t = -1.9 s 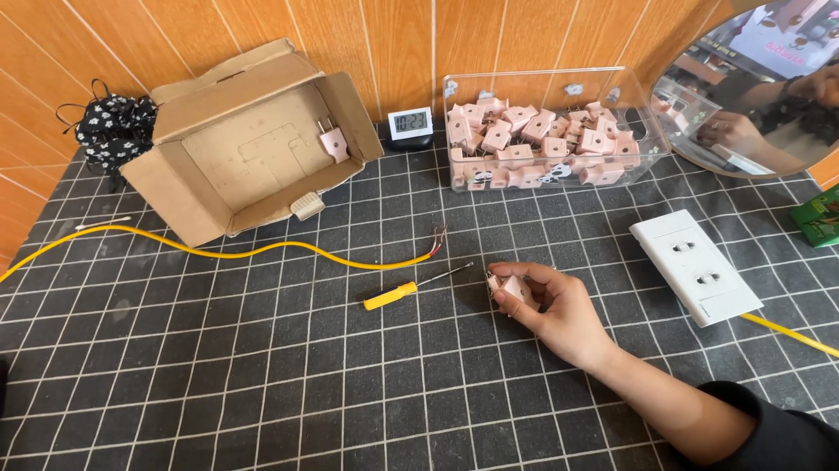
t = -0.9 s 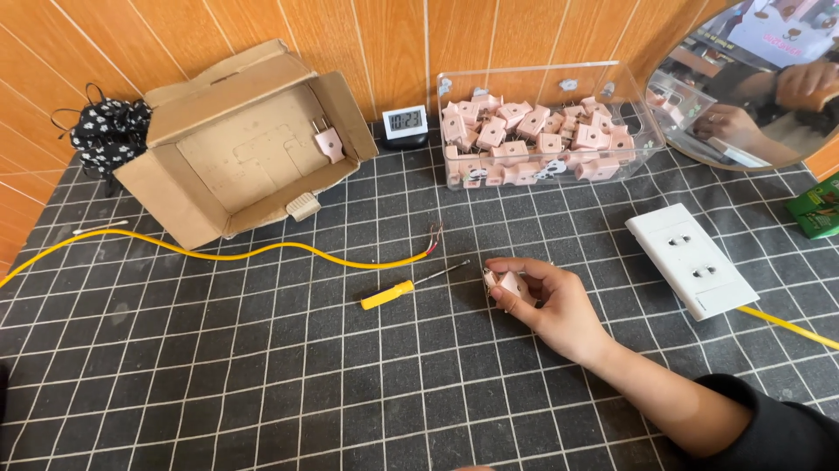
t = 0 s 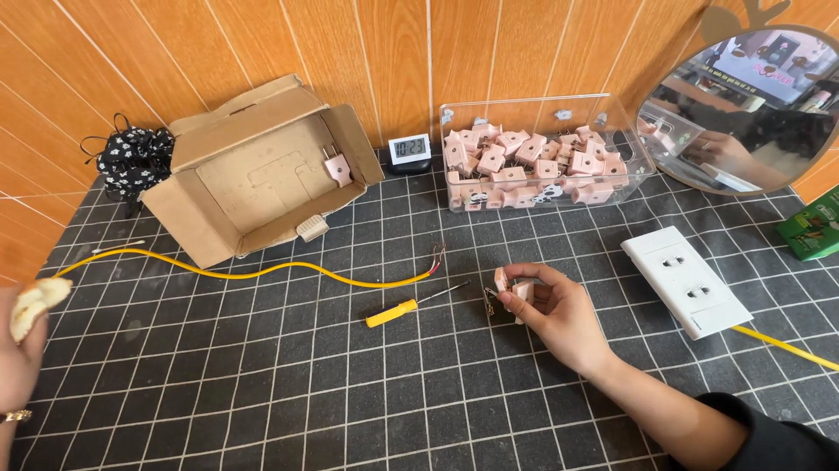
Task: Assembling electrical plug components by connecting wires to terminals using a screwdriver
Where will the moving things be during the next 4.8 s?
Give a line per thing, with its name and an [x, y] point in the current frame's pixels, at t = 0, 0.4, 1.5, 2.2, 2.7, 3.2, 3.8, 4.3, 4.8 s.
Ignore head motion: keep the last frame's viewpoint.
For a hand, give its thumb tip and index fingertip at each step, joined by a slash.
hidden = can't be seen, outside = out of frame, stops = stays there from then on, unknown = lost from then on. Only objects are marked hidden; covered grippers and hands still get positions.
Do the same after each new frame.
yellow-handled screwdriver: [405, 307] [405, 307] [405, 305] [401, 315] [408, 318] [402, 315] [412, 320] [413, 322] [412, 328]
piece of bread: [38, 305] [55, 325] [55, 338] stops
pink plug cover half: [520, 293] [526, 290] [541, 265] stops
metal plug pin terminal: hidden hidden hidden [498, 285] [499, 298] [502, 296] [502, 298] [502, 304] [500, 304]
left hand: [46, 304]/[30, 289] [60, 342]/[33, 310] [399, 314]/[407, 295] [401, 324]/[408, 305] [413, 326]/[417, 305] [407, 321]/[417, 310] [409, 329]/[426, 322] [410, 327]/[426, 317] [403, 320]/[420, 317]
right hand: [502, 296]/[501, 277] [510, 292]/[513, 267] [508, 299]/[505, 282] [512, 297]/[501, 271] [508, 298]/[502, 294] [511, 301]/[502, 295] [508, 306]/[501, 298] stops

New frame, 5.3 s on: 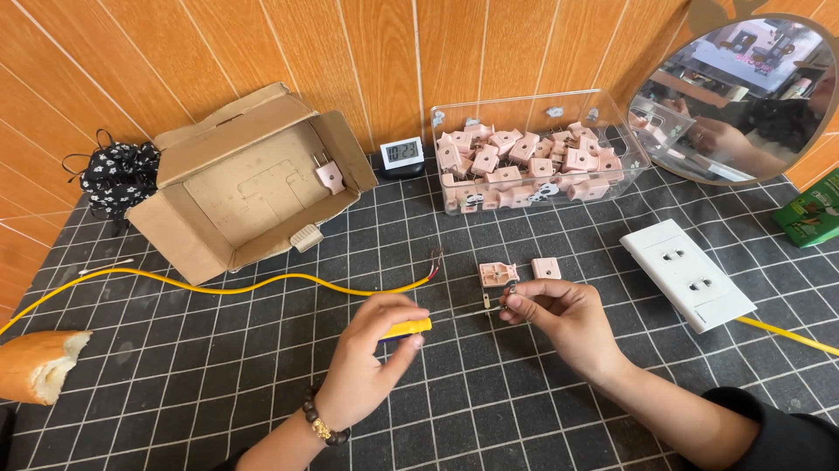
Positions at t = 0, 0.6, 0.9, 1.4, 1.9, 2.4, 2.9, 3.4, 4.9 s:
metal plug pin terminal: [486, 304] [486, 304] [486, 304] [486, 304] [486, 304] [480, 325] [491, 299] [495, 296] [508, 297]
left hand: [422, 336]/[426, 319] [406, 326]/[419, 324] [406, 325]/[420, 324] [410, 326]/[409, 308] [413, 331]/[415, 317] [413, 332]/[415, 319] [411, 329]/[412, 316] [411, 331]/[417, 316] [415, 335]/[425, 321]
right hand: [511, 305]/[506, 298] [507, 311]/[502, 304] [507, 310]/[503, 304] [515, 300]/[514, 291] [507, 309]/[505, 289] [488, 342]/[483, 334] [499, 319]/[490, 297] [509, 304]/[499, 293] [515, 305]/[504, 292]

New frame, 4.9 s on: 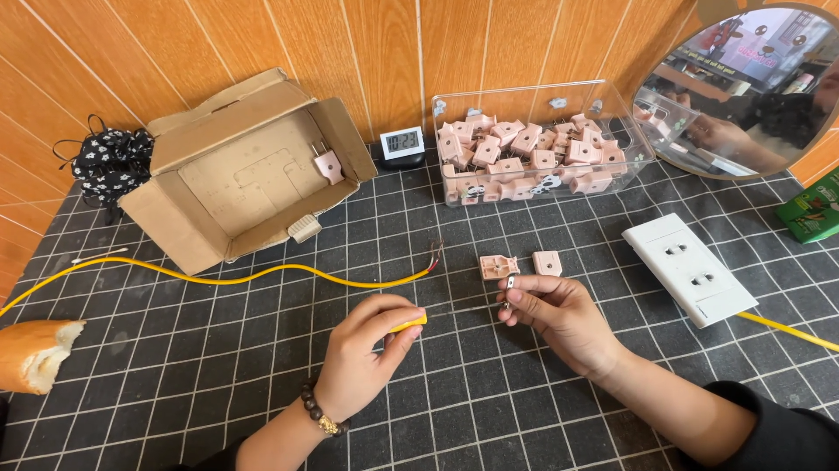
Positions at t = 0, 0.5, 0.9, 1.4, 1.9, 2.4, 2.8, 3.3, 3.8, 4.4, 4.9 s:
yellow-handled screwdriver: [413, 322] [416, 324] [417, 325] [415, 321] [416, 323] [417, 321] [417, 322] [416, 320] [423, 332] stops
yellow cable with stripped wires: [228, 281] [228, 281] [228, 281] [228, 281] [228, 281] [228, 281] [228, 281] [228, 281] [228, 281] [227, 299] [241, 316]
left hand: [414, 329]/[424, 314] [414, 334]/[426, 318] [406, 329]/[420, 318] [419, 330]/[423, 310] [410, 329]/[424, 315] [410, 327]/[425, 322] [412, 326]/[425, 320] [418, 327]/[424, 312] [420, 325]/[417, 304] [413, 319]/[408, 300] [418, 337]/[440, 315]

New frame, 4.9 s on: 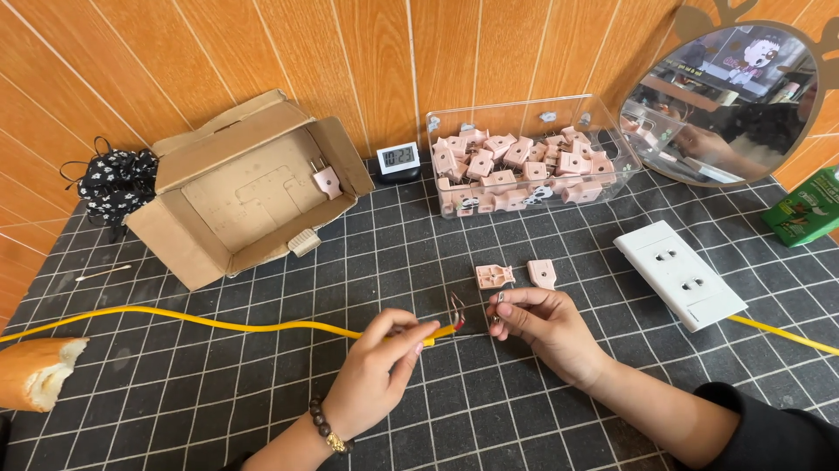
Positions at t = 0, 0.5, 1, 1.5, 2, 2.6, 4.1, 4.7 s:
yellow-handled screwdriver: [427, 341] [421, 345] [423, 345] [425, 344] [425, 344] [419, 349] [405, 328] [402, 331]
yellow cable with stripped wires: [243, 328] [254, 329] stops
metal plug pin terminal: [497, 306] [492, 324] [490, 326] [487, 329] [486, 329] [492, 317] [499, 301] [497, 306]
left hand: [416, 347]/[437, 324] [422, 360]/[449, 346] [422, 361]/[449, 348] [421, 361]/[449, 347] [422, 363]/[448, 351] [422, 357]/[445, 352] [400, 337]/[403, 323] [402, 335]/[405, 326]
right hand: [502, 313]/[491, 304] [496, 326]/[484, 316] [496, 328]/[486, 319] [494, 330]/[484, 318] [494, 330]/[485, 318] [496, 320]/[484, 318] [504, 306]/[496, 302] [499, 314]/[495, 310]

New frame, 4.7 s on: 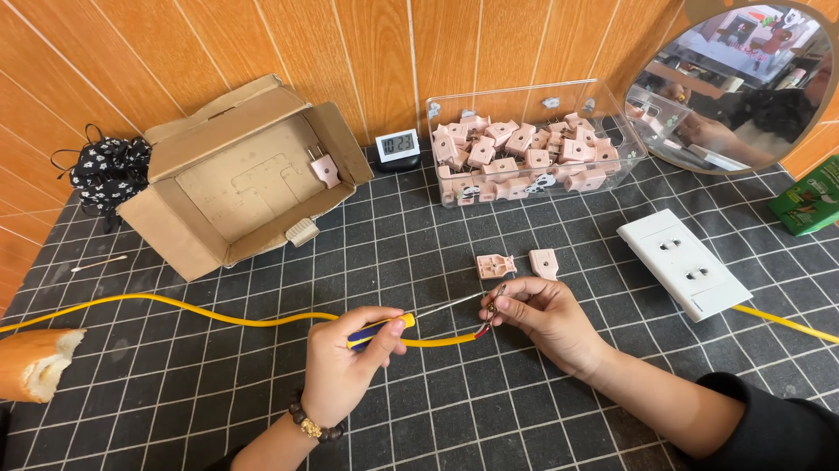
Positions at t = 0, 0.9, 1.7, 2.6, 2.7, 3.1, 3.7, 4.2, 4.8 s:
yellow-handled screwdriver: [401, 322] [403, 326] [403, 332] [409, 324] [410, 323] [407, 333] [409, 339] [419, 354] [422, 362]
metal plug pin terminal: [497, 297] [494, 298] [492, 304] [490, 304] [490, 304] [490, 305] [496, 297] [474, 280] [480, 286]
left hand: [400, 327]/[404, 318] [400, 330]/[406, 321] [400, 331]/[405, 327] [400, 332]/[411, 322] [400, 335]/[415, 326] [411, 345]/[415, 318] [429, 359]/[410, 331] [413, 351]/[421, 336] [414, 356]/[422, 343]
right hand: [500, 305]/[495, 300] [500, 304]/[496, 299] [498, 307]/[494, 301] [493, 306]/[488, 303] [494, 305]/[489, 303] [493, 305]/[489, 305] [500, 300]/[498, 296] [525, 280]/[518, 261] [504, 299]/[497, 293]

